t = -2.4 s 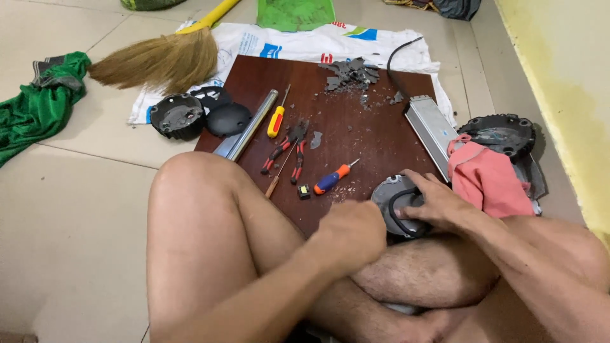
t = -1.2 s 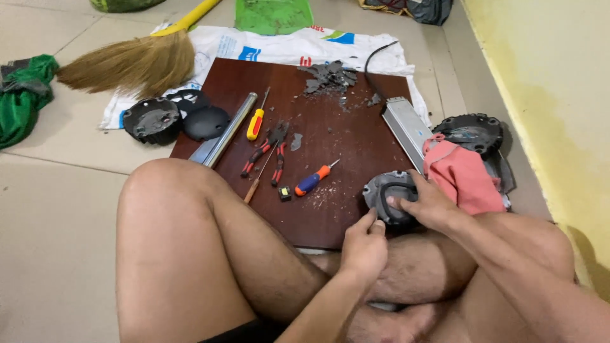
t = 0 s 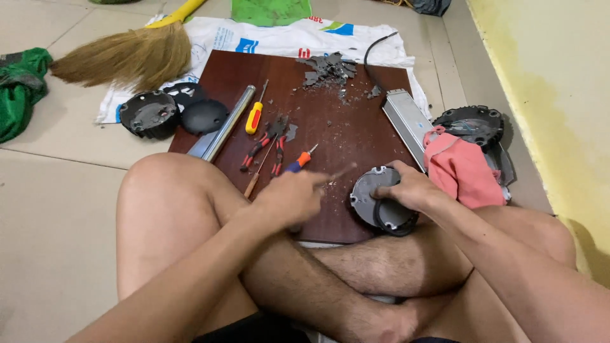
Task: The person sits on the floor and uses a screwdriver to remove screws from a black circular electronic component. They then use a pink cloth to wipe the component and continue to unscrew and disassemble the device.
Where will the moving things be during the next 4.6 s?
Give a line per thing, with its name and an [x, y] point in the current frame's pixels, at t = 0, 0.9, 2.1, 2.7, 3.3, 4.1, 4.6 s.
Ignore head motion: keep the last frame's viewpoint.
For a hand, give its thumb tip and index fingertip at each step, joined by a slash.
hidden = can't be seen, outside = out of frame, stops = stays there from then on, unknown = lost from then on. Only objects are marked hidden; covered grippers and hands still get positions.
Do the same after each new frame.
long screwdriver with dark blue handle: [329, 178] [340, 209] [326, 188] [340, 194] [343, 208] [367, 210] [340, 213]
left hand: [320, 186]/[325, 187] [329, 221]/[329, 222] [322, 189]/[305, 197] [325, 192]/[322, 198] [351, 205]/[339, 221] [365, 204]/[358, 221] [339, 229]/[344, 219]
right hand: [368, 196]/[382, 170] [369, 200]/[373, 174] [385, 179]/[392, 170] [375, 180]/[379, 175] [378, 172]/[381, 173] [392, 170]/[387, 175] [394, 176]/[389, 179]

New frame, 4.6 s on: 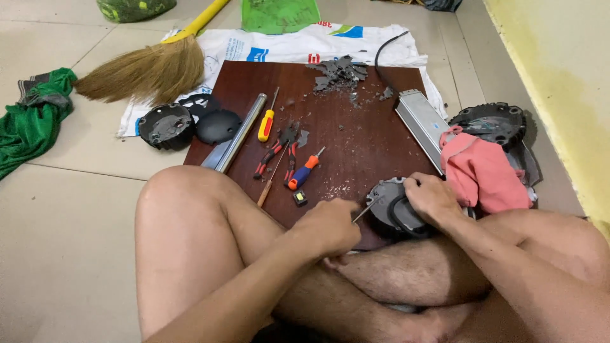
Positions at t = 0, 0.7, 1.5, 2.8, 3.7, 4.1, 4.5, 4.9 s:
black circular component with gray filling and cable: [397, 207] [388, 207] [384, 213] [385, 215] [386, 205] [390, 208] stops
long screwdriver with dark blue handle: [355, 220] [351, 200] [349, 199] [352, 214] [368, 217] [376, 235] [376, 229] [376, 224]
left hand: [353, 236]/[359, 226] [330, 210]/[325, 207] [309, 211]/[317, 210] [333, 229]/[352, 225] [356, 255]/[375, 239] [370, 236]/[385, 219] [356, 226]/[368, 219] [373, 235]/[386, 222]
right hand: [410, 180]/[405, 183] [393, 176]/[389, 179] [385, 182]/[380, 188] [393, 186]/[391, 189] [396, 183]/[391, 189] [406, 183]/[401, 196] [402, 179]/[401, 189] [408, 180]/[407, 185]

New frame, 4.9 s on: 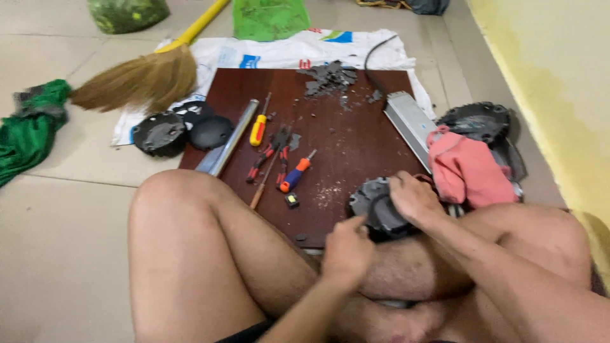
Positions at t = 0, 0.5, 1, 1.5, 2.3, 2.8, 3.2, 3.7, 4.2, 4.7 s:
black circular component with gray filling and cable: [381, 206] [380, 210] [380, 208] [380, 208] [380, 203] [391, 195] [387, 196] [377, 203] [373, 206] [381, 198]
long screwdriver with dark blue handle: [364, 223] [345, 236] [345, 234] [348, 225] [360, 211] [367, 203] [363, 201] [359, 229] [340, 221] [352, 221]
rounded gray fragment: hidden hidden [387, 157] [355, 127] stops
left hand: [361, 234]/[374, 221] [356, 251]/[357, 226] [353, 243]/[354, 224] [346, 246]/[350, 224] [343, 231]/[347, 233] [363, 233]/[365, 210] [359, 227]/[363, 211] [357, 244]/[358, 218] [324, 237]/[323, 231] [348, 258]/[345, 232]
right hand: [395, 179]/[395, 185] [363, 193]/[371, 183] [383, 155]/[390, 162] [358, 190]/[401, 172] [376, 206]/[388, 176] [385, 196]/[408, 166] [382, 201]/[406, 169] [382, 207]/[393, 178] [370, 206]/[383, 179] [373, 201]/[389, 174]

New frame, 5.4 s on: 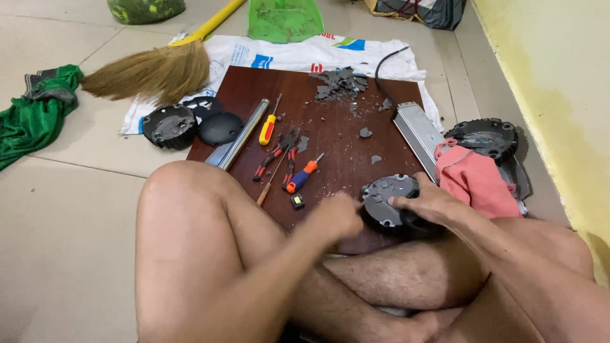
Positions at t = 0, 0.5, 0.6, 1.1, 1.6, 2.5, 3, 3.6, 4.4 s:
black circular component with gray filling and cable: [392, 202] [393, 207] [394, 211] [392, 213] [393, 209] [394, 206] [396, 209] [383, 212] [392, 207]
long screwdriver with dark blue handle: [359, 206] [336, 212] [344, 216] [343, 215] [359, 213] [363, 213] [366, 214] [350, 209] [371, 223]
left hand: [353, 220]/[358, 210] [334, 218]/[342, 209] [335, 224]/[346, 218] [334, 221]/[344, 218] [347, 221]/[359, 218] [368, 238]/[375, 242] [361, 227]/[367, 217] [320, 217]/[329, 215] [373, 243]/[382, 241]
right hand: [387, 201]/[409, 179] [390, 213]/[401, 184] [391, 213]/[397, 180] [378, 190]/[381, 192] [386, 213]/[401, 178] [395, 212]/[407, 186] [393, 215]/[413, 178] [380, 216]/[378, 180] [389, 205]/[394, 178]

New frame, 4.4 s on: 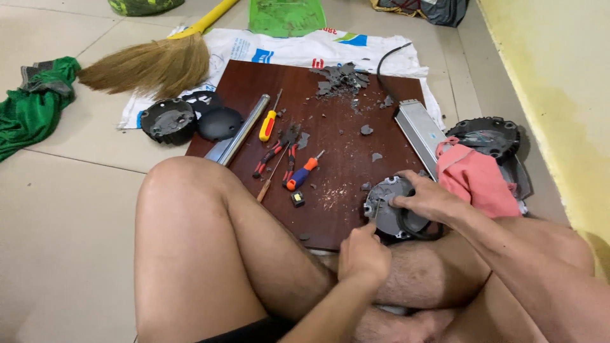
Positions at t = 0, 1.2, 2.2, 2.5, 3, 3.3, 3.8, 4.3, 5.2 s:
black circular component with gray filling and cable: [395, 206] [388, 209] stops
long screwdriver with dark blue handle: [374, 221] [324, 207] hidden hidden [358, 183] [322, 184] [342, 191] [339, 195] [333, 201]
left hand: [375, 242]/[384, 240] [360, 223]/[355, 220] [330, 201]/[330, 201] [351, 207]/[353, 207] [343, 179]/[339, 179] [317, 180]/[306, 185] [323, 188]/[316, 190] [342, 196]/[340, 193] [324, 200]/[308, 206]
right hand: [392, 204]/[397, 177] [387, 204]/[382, 179] [381, 206]/[381, 184] [378, 203]/[379, 185] [377, 207]/[374, 184] [382, 206]/[379, 183] [377, 209]/[376, 186] [374, 206]/[374, 185] [379, 193]/[398, 165]

